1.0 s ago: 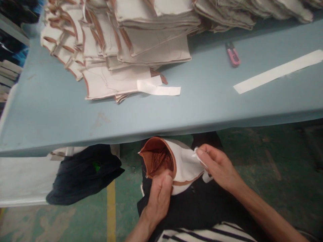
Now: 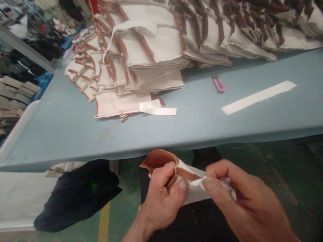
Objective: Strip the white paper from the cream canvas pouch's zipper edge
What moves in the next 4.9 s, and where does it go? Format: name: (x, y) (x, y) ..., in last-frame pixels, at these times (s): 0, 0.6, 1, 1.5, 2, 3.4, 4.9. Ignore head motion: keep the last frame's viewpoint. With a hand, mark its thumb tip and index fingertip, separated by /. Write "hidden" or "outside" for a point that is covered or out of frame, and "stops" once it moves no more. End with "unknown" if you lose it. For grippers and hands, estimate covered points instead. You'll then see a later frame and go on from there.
white paper strip: (208, 182) (199, 179) (194, 174) (199, 170) (190, 176) (202, 172) (190, 189)
left hand: (183, 179)/(186, 182) (184, 182)/(181, 191) (182, 179)/(181, 188) (184, 179)/(189, 186) (184, 179)/(186, 187) (188, 182)/(190, 191) (176, 175)/(181, 181)
right hand: (204, 176)/(209, 193) (193, 173)/(199, 187) (189, 169)/(193, 182) (194, 166)/(196, 172) (191, 176)/(190, 180) (193, 168)/(191, 175) (200, 182)/(187, 196)

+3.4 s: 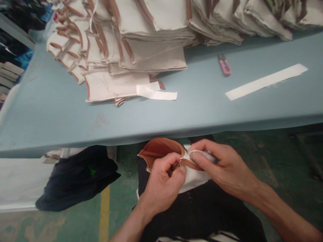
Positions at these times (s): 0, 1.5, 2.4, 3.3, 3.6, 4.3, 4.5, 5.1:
cream canvas pouch with brown lining: (178, 163) (178, 160) (172, 151) (179, 165) (178, 163) (176, 165) stops
white paper strip: (201, 156) (187, 173) (191, 166) (207, 167) (202, 159) (194, 154) (193, 153) (192, 152)
left hand: (186, 167)/(187, 174) (174, 160)/(178, 165) (174, 164)/(181, 170) (190, 162)/(190, 168) (192, 161)/(193, 163) (188, 159)/(189, 160) (185, 159)/(185, 161) (184, 158)/(182, 162)
right hand: (192, 152)/(189, 159) (198, 166)/(184, 179) (181, 164)/(182, 172) (205, 157)/(210, 170) (198, 150)/(201, 160) (190, 148)/(192, 156) (187, 147)/(191, 155) (186, 148)/(188, 154)

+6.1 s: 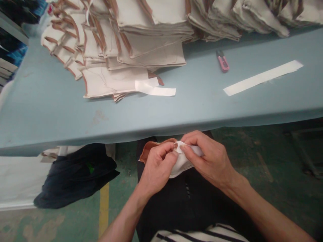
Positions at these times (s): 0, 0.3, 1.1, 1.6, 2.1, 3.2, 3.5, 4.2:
white paper strip: (190, 149) (190, 149) (192, 152) (191, 155) (188, 158) (186, 161) (186, 162) (184, 166)
left hand: (177, 151)/(179, 161) (180, 156)/(178, 163) (178, 153)/(178, 163) (180, 157)/(180, 166) (177, 154)/(177, 169) (173, 161)/(172, 175) (175, 161)/(172, 176) (178, 164)/(175, 178)
right hand: (183, 145)/(185, 149) (184, 146)/(185, 151) (183, 146)/(185, 152) (185, 149)/(186, 154) (181, 153)/(184, 159) (178, 154)/(182, 162) (179, 155)/(183, 163) (182, 156)/(184, 163)

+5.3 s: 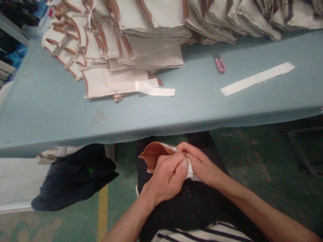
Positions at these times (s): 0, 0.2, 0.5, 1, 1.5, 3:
cream canvas pouch with brown lining: (170, 156) (170, 154) (177, 159) (171, 153) (174, 156) (171, 158)
white paper strip: (189, 168) (194, 167) (189, 154) (186, 147) (187, 149) (183, 152)
left hand: (185, 161)/(178, 174) (191, 158)/(181, 172) (182, 144)/(173, 160) (177, 134)/(172, 150) (181, 146)/(174, 154) (174, 142)/(173, 154)
right hand: (180, 154)/(181, 157) (182, 149)/(183, 153) (186, 134)/(183, 137) (180, 149)/(181, 148) (182, 150)/(184, 153) (179, 153)/(181, 155)

